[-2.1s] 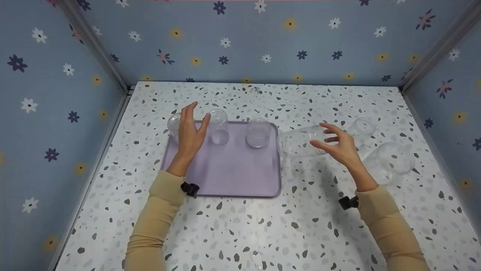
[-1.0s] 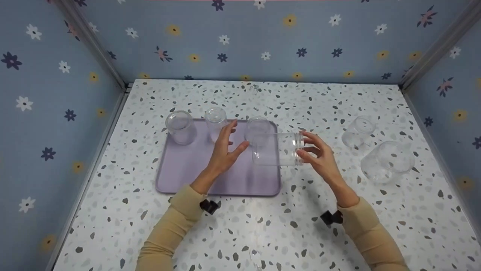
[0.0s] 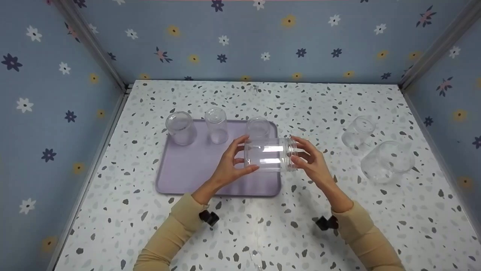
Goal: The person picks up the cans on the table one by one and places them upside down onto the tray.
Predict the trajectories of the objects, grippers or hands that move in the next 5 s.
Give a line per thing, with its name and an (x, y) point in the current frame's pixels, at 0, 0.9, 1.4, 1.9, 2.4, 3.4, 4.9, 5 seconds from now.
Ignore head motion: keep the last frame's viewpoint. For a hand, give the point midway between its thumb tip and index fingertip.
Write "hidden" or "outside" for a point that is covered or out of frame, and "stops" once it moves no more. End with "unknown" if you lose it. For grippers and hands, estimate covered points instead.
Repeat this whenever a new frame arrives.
tall clear plastic jar: (269, 154) (257, 157) (237, 160) (222, 163) (207, 165) (186, 167) (169, 165) (169, 165)
left hand: (248, 148) (237, 151) (224, 151) (211, 153) (199, 154) (181, 152) (169, 153) (168, 153)
right hand: (286, 144) (291, 147) (302, 148) (316, 146) (332, 147) (362, 147) (376, 147) (376, 147)

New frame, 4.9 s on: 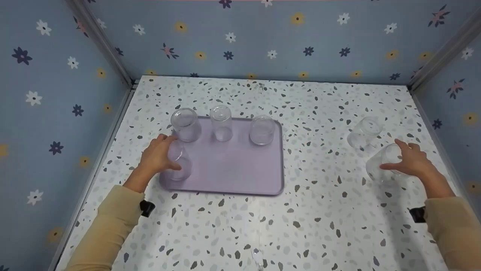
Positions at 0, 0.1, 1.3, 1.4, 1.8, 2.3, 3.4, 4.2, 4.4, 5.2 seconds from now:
wide clear plastic jar: (392, 163) (392, 163) (392, 164) (392, 164) (388, 162) (377, 158) (342, 145) (320, 142) (315, 143) (298, 144)
left hand: (173, 149) (173, 149) (173, 149) (173, 149) (174, 146) (177, 142) (202, 131) (217, 132) (221, 133) (234, 137)
right hand: (382, 149) (383, 149) (383, 149) (383, 149) (381, 146) (373, 144) (345, 135) (325, 134) (322, 134) (309, 135)

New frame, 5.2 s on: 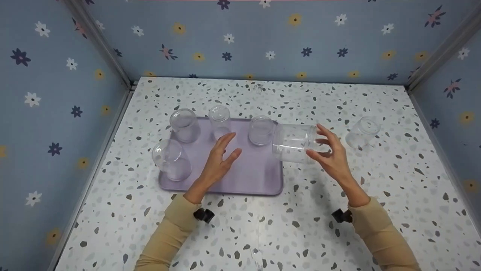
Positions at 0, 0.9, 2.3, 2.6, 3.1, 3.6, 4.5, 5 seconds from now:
wide clear plastic jar: (296, 143) (282, 152) (276, 160) (269, 162) (255, 162) (241, 163) (224, 162) (222, 160)
left hand: (233, 137) (248, 140) (253, 150) (251, 150) (246, 150) (237, 149) (229, 152) (227, 152)
right hand: (307, 135) (294, 143) (287, 148) (289, 148) (301, 142) (315, 137) (339, 122) (345, 118)

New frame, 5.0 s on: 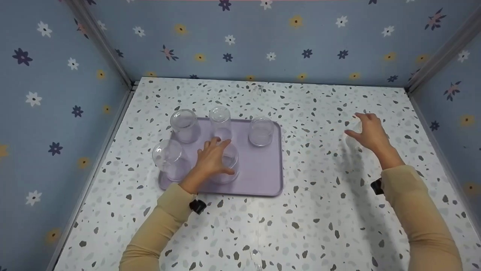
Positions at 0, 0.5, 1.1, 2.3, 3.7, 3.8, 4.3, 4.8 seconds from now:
slim clear plastic jar: (362, 135) (362, 135) (362, 135) (360, 135) (320, 137) (317, 138) (305, 144) (293, 152)
left hand: (227, 153) (227, 153) (227, 153) (227, 153) (235, 144) (237, 143) (251, 140) (261, 142)
right hand: (345, 120) (348, 117) (352, 117) (353, 123) (323, 128) (320, 129) (314, 137) (304, 145)

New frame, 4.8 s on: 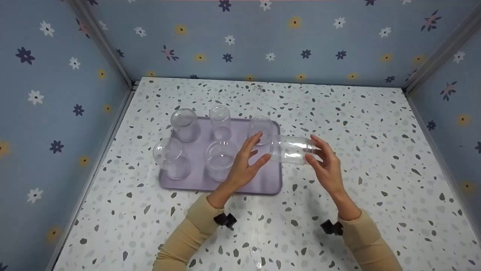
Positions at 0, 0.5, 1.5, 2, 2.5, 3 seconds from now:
slim clear plastic jar: (292, 149) (286, 155) (275, 157) (267, 161) stops
left hand: (260, 140) (265, 144) (264, 146) (264, 149) (268, 151) (270, 152)
right hand: (303, 143) (297, 145) (296, 148) (297, 153) (305, 147) (311, 138)

